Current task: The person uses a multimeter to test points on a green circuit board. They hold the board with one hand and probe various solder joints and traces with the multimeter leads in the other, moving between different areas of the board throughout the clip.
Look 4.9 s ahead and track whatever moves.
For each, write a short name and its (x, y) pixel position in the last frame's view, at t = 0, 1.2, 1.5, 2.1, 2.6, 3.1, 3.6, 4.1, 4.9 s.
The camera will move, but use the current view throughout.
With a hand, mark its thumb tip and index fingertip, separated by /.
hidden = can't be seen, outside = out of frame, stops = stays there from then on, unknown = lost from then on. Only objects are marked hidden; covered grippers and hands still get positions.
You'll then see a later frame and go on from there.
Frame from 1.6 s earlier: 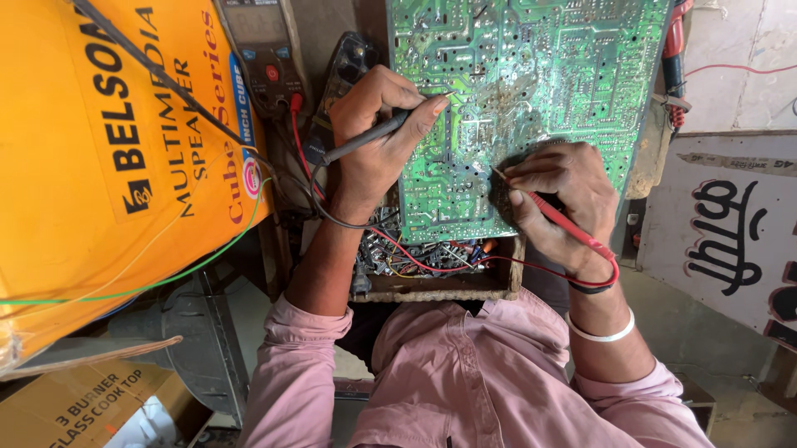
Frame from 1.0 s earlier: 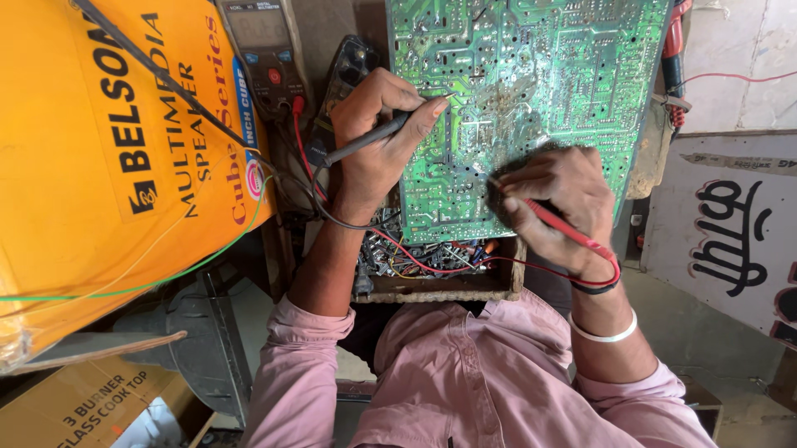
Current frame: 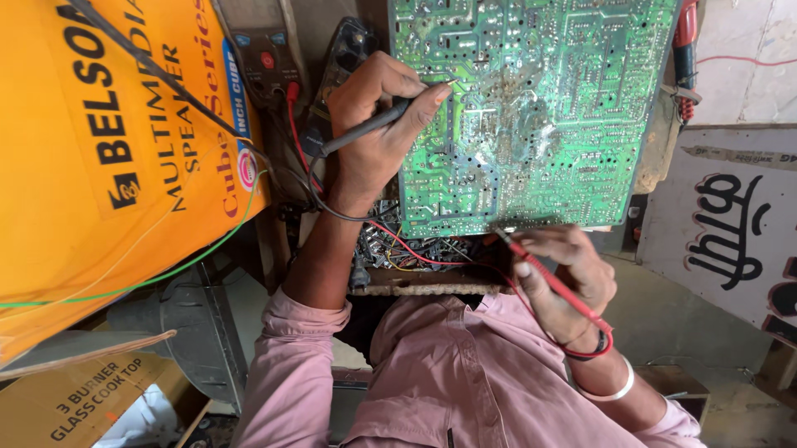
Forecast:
red multimeter probe: (553, 281) (531, 232) (529, 232) (529, 233) (535, 232) (532, 234) (537, 229) (531, 235) (503, 229)
right hand: (515, 257)/(529, 241) (488, 216)/(492, 213) (489, 213)/(493, 214) (490, 216)/(493, 214) (491, 214)/(497, 213) (491, 212)/(495, 211) (493, 210)/(498, 207) (489, 211)/(492, 212) (467, 211)/(470, 206)

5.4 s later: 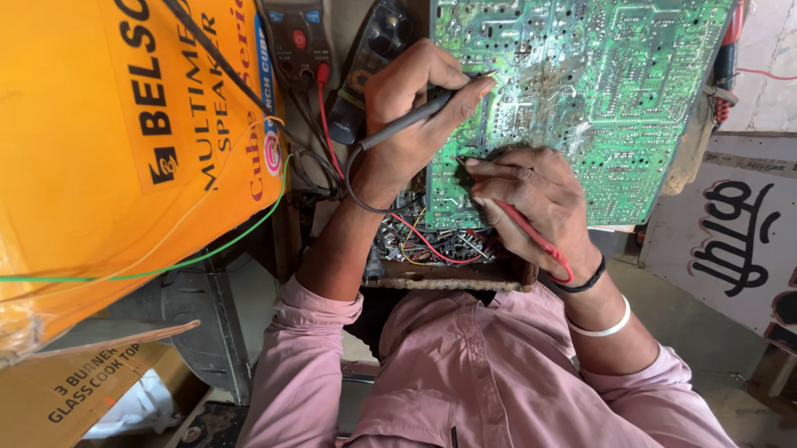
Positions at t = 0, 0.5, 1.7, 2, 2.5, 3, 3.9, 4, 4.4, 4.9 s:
red multimeter probe: (514, 215) (516, 216) (537, 218) (466, 238) outside outside (793, 218) (768, 209) (665, 199) (633, 196)
black multimeter probe: (417, 115) (417, 115) (412, 125) (322, 193) outside (735, 125) (691, 67) (669, 69) (569, 83) (517, 104)
left hand: (490, 88)/(455, 84) (491, 91)/(455, 88) (472, 104)/(450, 105) (360, 161)/(337, 169) outside outside/(772, 106) (776, 79)/(743, 60) (754, 73)/(730, 56) (650, 69)/(621, 62) (594, 75)/(563, 73)
right hand: (482, 194)/(483, 192) (480, 195)/(483, 192) (485, 201)/(487, 194) (447, 250)/(435, 239) outside outside (740, 193)/(760, 186) (711, 183)/(731, 178) (619, 183)/(633, 177) (588, 184)/(603, 177)

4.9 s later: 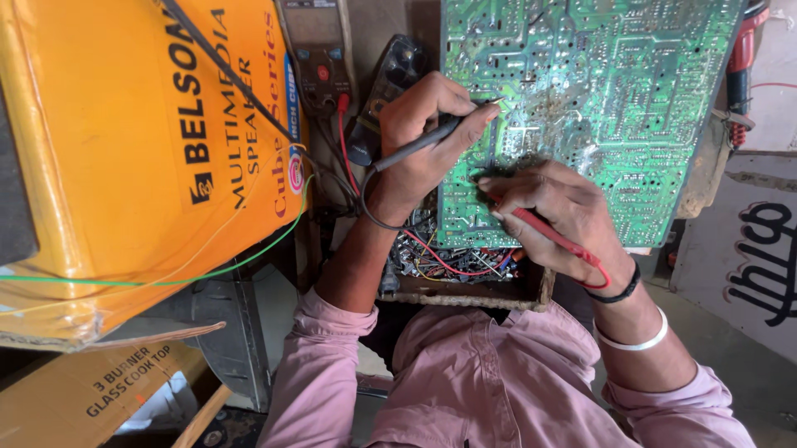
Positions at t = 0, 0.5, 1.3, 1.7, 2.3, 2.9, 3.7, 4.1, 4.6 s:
red multimeter probe: (536, 223) (559, 227) (545, 223) (539, 222) (538, 232) (537, 231) (533, 213) (539, 216) (646, 237)
left hand: (494, 114)/(466, 112) (511, 118)/(485, 108) (494, 113)/(465, 111) (493, 113)/(464, 112) (492, 115)/(466, 112) (492, 117)/(465, 114) (490, 117)/(460, 114) (492, 120)/(457, 117) (491, 121)/(464, 121)
right hand: (500, 211)/(505, 205) (509, 211)/(516, 206) (507, 204)/(513, 203) (506, 208)/(510, 206) (493, 215)/(503, 215) (494, 217)/(504, 217) (490, 204)/(498, 200) (494, 207)/(508, 202) (606, 203)/(633, 206)

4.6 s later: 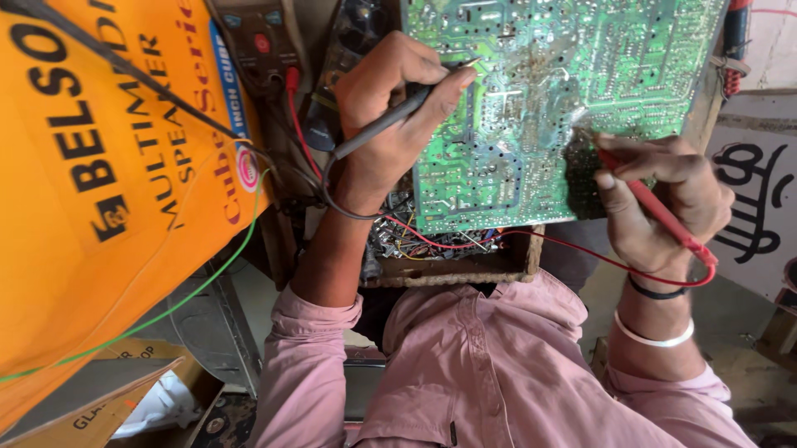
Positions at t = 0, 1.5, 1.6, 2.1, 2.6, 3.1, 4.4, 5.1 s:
red multimeter probe: (648, 199) (534, 214) (533, 215) (530, 217) (527, 216) (527, 219) (532, 207) (525, 190)
right hand: (603, 164)/(633, 165) (493, 195)/(514, 168) (489, 195)/(508, 177) (489, 191)/(502, 185) (488, 193)/(500, 187) (489, 193)/(503, 188) (499, 198)/(525, 162) (507, 188)/(521, 166)

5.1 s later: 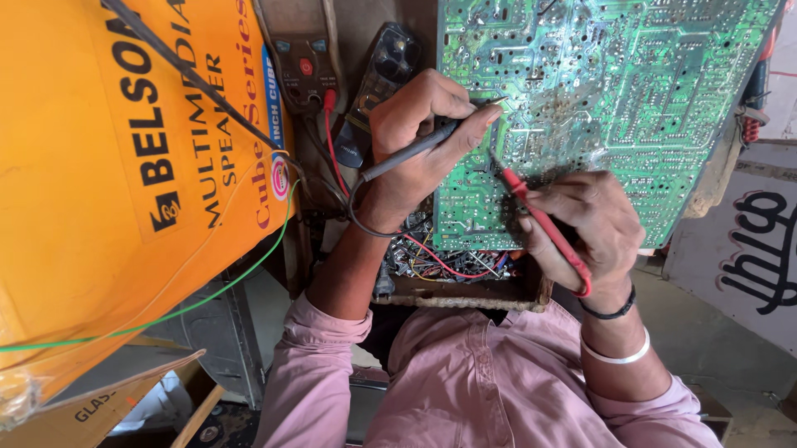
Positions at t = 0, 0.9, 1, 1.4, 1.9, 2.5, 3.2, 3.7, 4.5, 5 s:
red multimeter probe: (543, 219) (582, 226) (573, 232) (547, 221) (547, 220) (548, 223) (691, 239) (665, 226) (638, 200) (673, 266)
right hand: (526, 216)/(540, 197) (559, 215)/(576, 199) (551, 209)/(567, 204) (524, 216)/(537, 195) (525, 214)/(536, 194) (526, 215)/(535, 196) (696, 233)/(695, 211) (646, 200)/(651, 184) (606, 173)/(614, 158) (642, 231)/(666, 224)

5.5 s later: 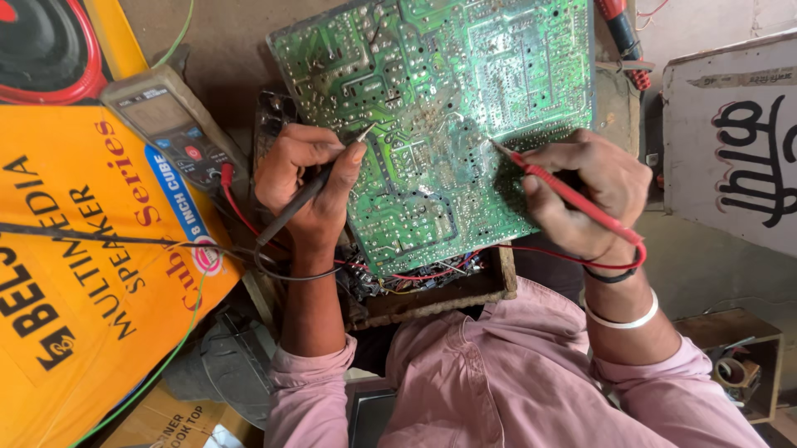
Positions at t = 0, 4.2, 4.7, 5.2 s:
red multimeter probe: (569, 194) (424, 305) (425, 312) (425, 312)
right hand: (531, 170)/(540, 158) (451, 339)/(415, 346) (443, 267)/(435, 251) (445, 234)/(430, 211)

